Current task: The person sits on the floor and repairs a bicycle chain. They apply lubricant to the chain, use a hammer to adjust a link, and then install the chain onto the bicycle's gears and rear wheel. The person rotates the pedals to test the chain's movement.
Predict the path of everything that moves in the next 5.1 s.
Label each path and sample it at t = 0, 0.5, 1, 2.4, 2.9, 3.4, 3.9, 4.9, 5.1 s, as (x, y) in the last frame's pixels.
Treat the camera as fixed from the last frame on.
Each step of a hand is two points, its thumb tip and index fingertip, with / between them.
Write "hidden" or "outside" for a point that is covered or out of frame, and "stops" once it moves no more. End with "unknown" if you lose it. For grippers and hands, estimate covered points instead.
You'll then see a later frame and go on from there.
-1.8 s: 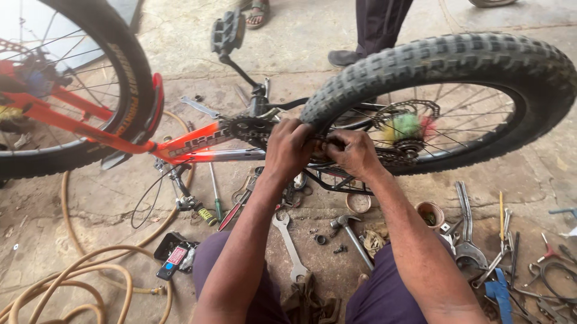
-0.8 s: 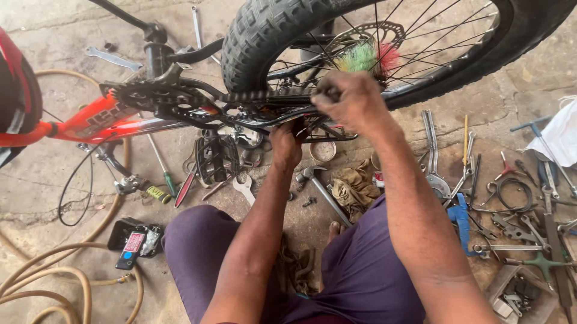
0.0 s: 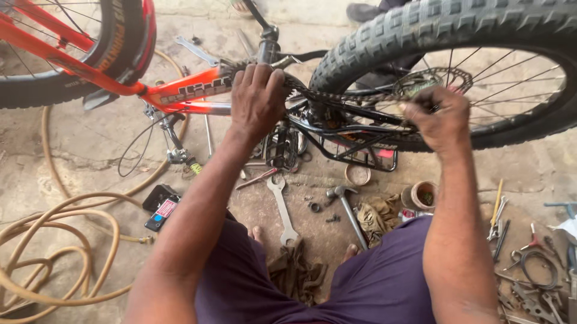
metal bicycle chain: (338, 102) (313, 77) (304, 85) (314, 92) (309, 90) (310, 86) (314, 86) (375, 115) (457, 137)
left hand: (280, 79)/(279, 72) (245, 63)/(245, 52) (236, 84)/(229, 82) (234, 76)/(228, 61) (239, 72)/(231, 61) (241, 66)/(237, 55) (246, 66)/(241, 53) (344, 89)/(342, 84) (338, 85)/(333, 89)
right hand: (405, 105)/(410, 105) (375, 94)/(383, 96) (380, 88)/(393, 91) (364, 104)/(379, 100) (360, 103)/(372, 99) (359, 102)/(372, 98) (362, 100)/(373, 98) (429, 102)/(423, 110) (560, 103)/(544, 114)

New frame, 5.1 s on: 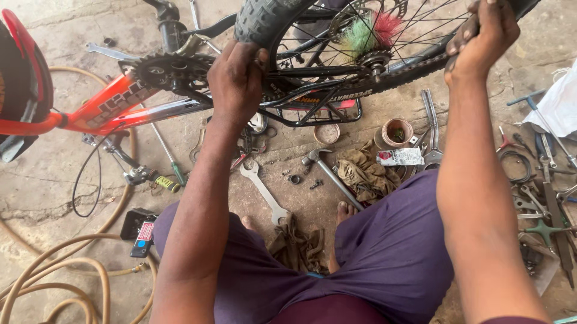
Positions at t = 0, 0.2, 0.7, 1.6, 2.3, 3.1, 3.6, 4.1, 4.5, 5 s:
metal bicycle chain: (397, 70) (385, 96) (403, 43) (311, 85) (308, 88) (172, 72) (148, 74) (157, 55) (159, 48) (178, 48)
left hand: (260, 52)/(257, 57) (261, 56)/(258, 60) (163, 47)/(171, 53) (121, 51)/(140, 51) (81, 51)/(93, 46) (158, 87)/(143, 55) (172, 95)/(169, 92) (154, 83)/(144, 82) (148, 76)/(137, 67) (164, 89)/(146, 79)
right hand: (485, 3)/(473, 20) (470, 18)/(462, 31) outside (323, 105)/(331, 99) (318, 89)/(325, 81) (167, 81)/(167, 79) (139, 71)/(139, 57) (167, 42)/(167, 33) (179, 36)/(177, 23) (210, 43)/(206, 30)

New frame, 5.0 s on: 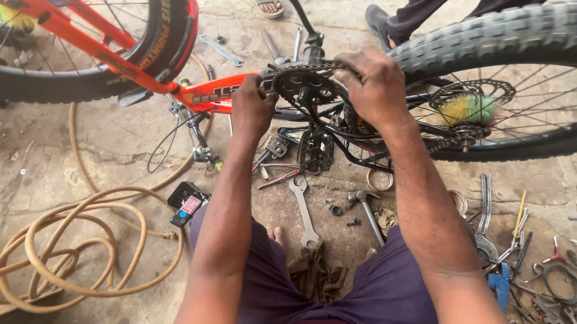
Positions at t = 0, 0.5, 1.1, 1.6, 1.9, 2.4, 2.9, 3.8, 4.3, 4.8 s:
metal bicycle chain: (305, 67) (340, 86) (431, 146) (444, 146) (464, 133) (488, 139) (427, 141) (422, 135) (448, 124) (516, 141)
left hand: (273, 94)/(263, 81) (317, 79)/(318, 69) (324, 79)/(323, 78) (319, 88)/(329, 79) (320, 80)/(328, 76) (311, 72)/(311, 71) (309, 71)/(308, 70) (331, 78)/(337, 71) (328, 78)/(331, 77) (336, 78)/(338, 74)
right hand: (337, 74)/(338, 62) (341, 92)/(347, 77) (433, 162)/(442, 162) (424, 143)/(428, 156) (445, 131)/(447, 145) (540, 98)/(532, 103) (388, 140)/(379, 144) (370, 138)/(367, 152) (402, 131)/(410, 146) outside

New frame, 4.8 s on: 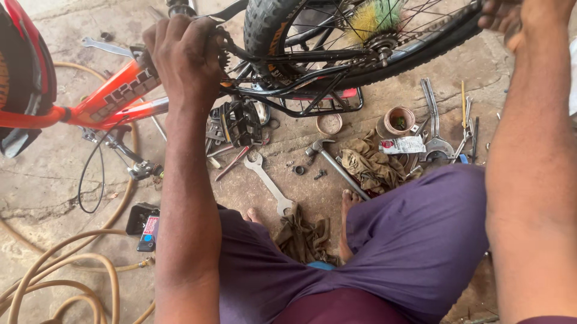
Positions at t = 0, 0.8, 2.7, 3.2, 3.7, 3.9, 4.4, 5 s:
metal bicycle chain: (419, 34) (434, 32) (428, 42) (393, 46) (367, 52) (323, 46) (340, 55) (319, 46)
left hand: (213, 34)/(213, 27) (142, 42)/(142, 34) (186, 45)/(188, 37) (157, 46)/(168, 46) (165, 50)/(177, 52) (168, 40)/(179, 43) (143, 37)/(148, 32) (144, 44)/(149, 30)
right hand: outside (541, 16)/(523, 18) (530, 22)/(528, 21) unknown

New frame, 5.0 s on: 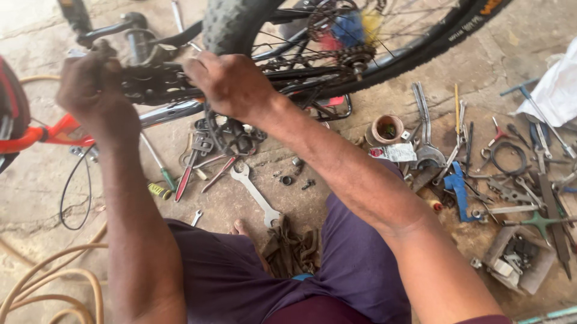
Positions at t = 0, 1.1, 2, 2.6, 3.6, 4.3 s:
metal bicycle chain: (293, 59) (298, 61) (291, 54) (296, 54) (291, 52) (301, 51)
black crankset with pedals: (153, 84) (170, 80) stops
left hand: (108, 66)/(111, 53) (167, 56)/(164, 49) (169, 62)/(169, 59) (158, 63)/(166, 59) (164, 58)/(170, 52) (160, 50)/(162, 44)
right hand: (192, 68)/(193, 66) (199, 69)/(207, 50) (197, 52)/(202, 60) (185, 55)/(189, 52) (187, 58)/(180, 50) (181, 57)/(179, 44)

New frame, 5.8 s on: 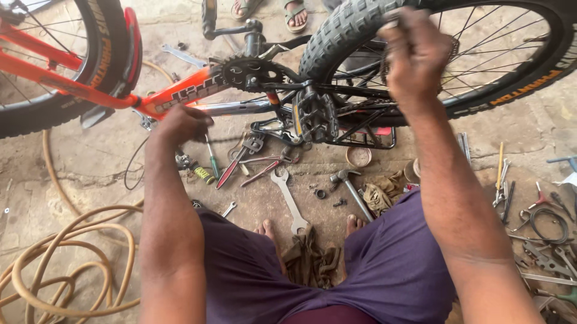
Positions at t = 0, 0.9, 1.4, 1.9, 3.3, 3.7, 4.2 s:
metal bicycle chain: (230, 139) (368, 110) (372, 108) (354, 120) (369, 115) (363, 112) (364, 119)
left hand: (209, 118)/(208, 119) (330, 199)/(328, 194) (340, 180)/(334, 179) (309, 175)/(310, 174) (329, 175)/(330, 169) (333, 173)/(331, 171) (332, 176)/(329, 180)
right hand: (394, 22)/(389, 23) outside (554, 97)/(562, 93) (317, 190)/(315, 179) (343, 176)/(339, 166) (344, 172)/(339, 165) (377, 140)/(376, 140)

